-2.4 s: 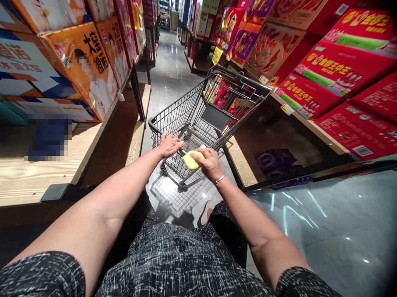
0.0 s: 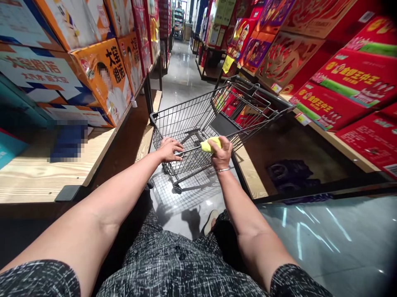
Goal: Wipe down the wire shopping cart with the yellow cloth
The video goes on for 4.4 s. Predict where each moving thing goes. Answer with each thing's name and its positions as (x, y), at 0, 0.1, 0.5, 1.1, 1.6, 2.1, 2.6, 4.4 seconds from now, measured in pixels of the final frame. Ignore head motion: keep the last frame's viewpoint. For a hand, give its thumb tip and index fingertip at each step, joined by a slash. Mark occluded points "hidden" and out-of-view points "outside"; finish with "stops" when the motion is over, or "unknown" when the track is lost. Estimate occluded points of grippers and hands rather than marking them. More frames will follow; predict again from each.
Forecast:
wire shopping cart: (205, 132) (205, 131) (203, 132) (201, 130) (198, 130) (195, 129) (192, 129) (197, 130)
yellow cloth: (210, 144) (211, 142) (184, 153) (211, 139) (185, 141) (185, 141) (170, 165) (203, 142)
left hand: (184, 160)/(185, 154) (184, 161)/(186, 156) (179, 161)/(180, 157) (188, 149)/(184, 138) (175, 158)/(171, 132) (166, 135)/(168, 142) (167, 135)/(168, 141) (173, 140)/(173, 139)
right hand: (212, 148)/(209, 141) (214, 145)/(209, 138) (186, 158)/(181, 151) (206, 143)/(207, 137) (183, 146)/(183, 140) (188, 144)/(183, 138) (167, 173)/(163, 173) (208, 144)/(202, 140)

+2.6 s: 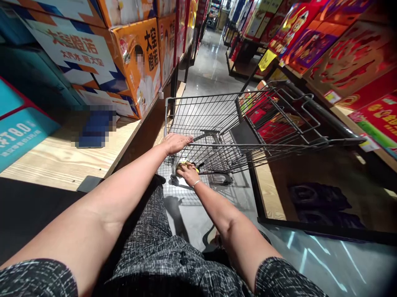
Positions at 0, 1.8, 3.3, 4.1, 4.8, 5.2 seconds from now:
wire shopping cart: (222, 134) (228, 137) (243, 155) (240, 152) stops
yellow cloth: (186, 167) (231, 151) (228, 159) (244, 168) (215, 189) (255, 178)
left hand: (193, 137)/(191, 143) (199, 144)/(196, 142) (220, 154)/(216, 153) (223, 152)/(221, 151) (221, 150)/(222, 153) (220, 150)/(221, 152)
right hand: (182, 174)/(178, 173) (236, 154)/(230, 148) (236, 169)/(234, 156) (250, 173)/(245, 162) (218, 188)/(213, 188) (256, 181)/(250, 174)

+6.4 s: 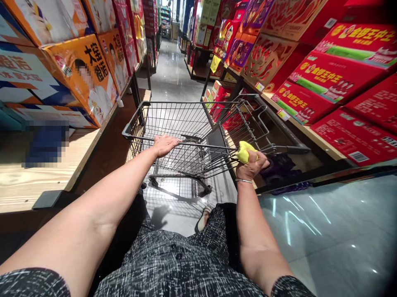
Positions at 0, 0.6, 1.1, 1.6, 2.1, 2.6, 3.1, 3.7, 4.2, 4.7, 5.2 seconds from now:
wire shopping cart: (196, 139) (194, 137) (190, 138) (189, 140) (188, 138) (186, 140) (185, 139) (189, 141) (195, 141) (192, 138) (189, 134)
yellow cloth: (246, 152) (206, 171) (275, 146) (214, 148) (301, 154) (219, 158) (278, 156) (211, 159) (250, 147) (229, 128) (247, 137)
left hand: (179, 138)/(182, 142) (179, 139)/(181, 144) (171, 135)/(174, 142) (199, 155)/(201, 143) (192, 149)/(191, 144) (180, 135)/(180, 140) (173, 132)/(172, 135) (215, 170)/(211, 154) (219, 173)/(228, 153) (217, 172)/(220, 158) (217, 169)/(221, 156)
right hand: (245, 155)/(247, 150) (211, 177)/(209, 173) (276, 148)/(278, 142) (224, 149)/(218, 148) (298, 157)/(305, 150) (226, 163)/(220, 156) (275, 159)/(275, 143) (218, 166)/(217, 147) (245, 156)/(243, 136) (237, 133)/(233, 125) (248, 141)/(245, 134)

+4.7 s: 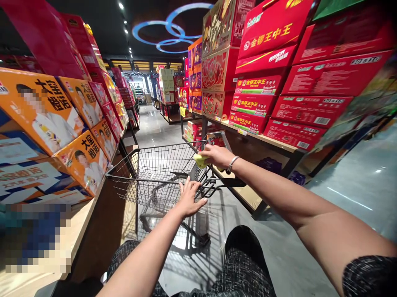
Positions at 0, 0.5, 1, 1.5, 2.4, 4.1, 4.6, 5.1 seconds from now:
wire shopping cart: (176, 177) (173, 175) (172, 176) (174, 178) (166, 176) (173, 173) stops
yellow cloth: (201, 160) (215, 162) (212, 172) (157, 195) (196, 169) (149, 195) (237, 159) (146, 206)
left hand: (206, 199)/(204, 186) (206, 197)/(205, 184) (196, 197)/(199, 187) (163, 187)/(165, 183) (151, 191)/(146, 172) (147, 186)/(153, 182) (150, 187)/(154, 184) (143, 181)/(151, 181)
right hand: (208, 161)/(203, 157) (217, 165)/(214, 160) (213, 174)/(214, 168) (162, 200)/(155, 184) (196, 170)/(200, 164) (157, 205)/(144, 196) (237, 165)/(237, 154) (155, 219)/(136, 218)

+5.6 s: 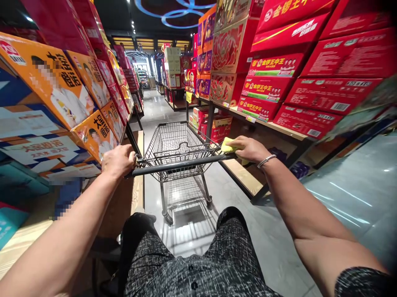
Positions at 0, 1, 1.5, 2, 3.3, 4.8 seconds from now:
wire shopping cart: (180, 155) (175, 155) (176, 151) (175, 151) (179, 154) (193, 172)
yellow cloth: (230, 147) (207, 154) (200, 154) (185, 168) (186, 153) (163, 155)
left hand: (137, 152)/(135, 149) (171, 157)/(171, 161) (164, 156)/(162, 161) (173, 160)/(178, 164) (150, 162)/(152, 155) (153, 143)/(142, 134)
right hand: (237, 152)/(227, 145) (212, 160)/(204, 146) (204, 159)/(197, 149) (189, 178)/(188, 158) (189, 158)/(186, 152) (163, 156)/(157, 151)

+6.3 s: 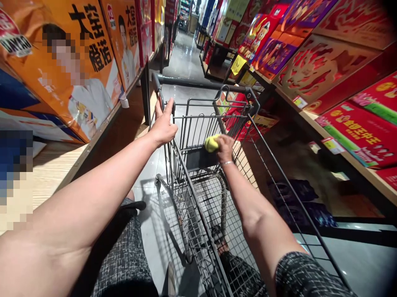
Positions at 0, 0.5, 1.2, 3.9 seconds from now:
wire shopping cart: (217, 186) (219, 182) (219, 181) (229, 185)
yellow cloth: (213, 144) (226, 143) (223, 158) (189, 201)
left hand: (172, 127)/(174, 99) (173, 129)/(175, 99) (173, 128)/(175, 99) (194, 142)/(196, 140)
right hand: (218, 147)/(213, 140) (233, 147)/(230, 139) (232, 161)/(228, 151) (190, 208)/(180, 203)

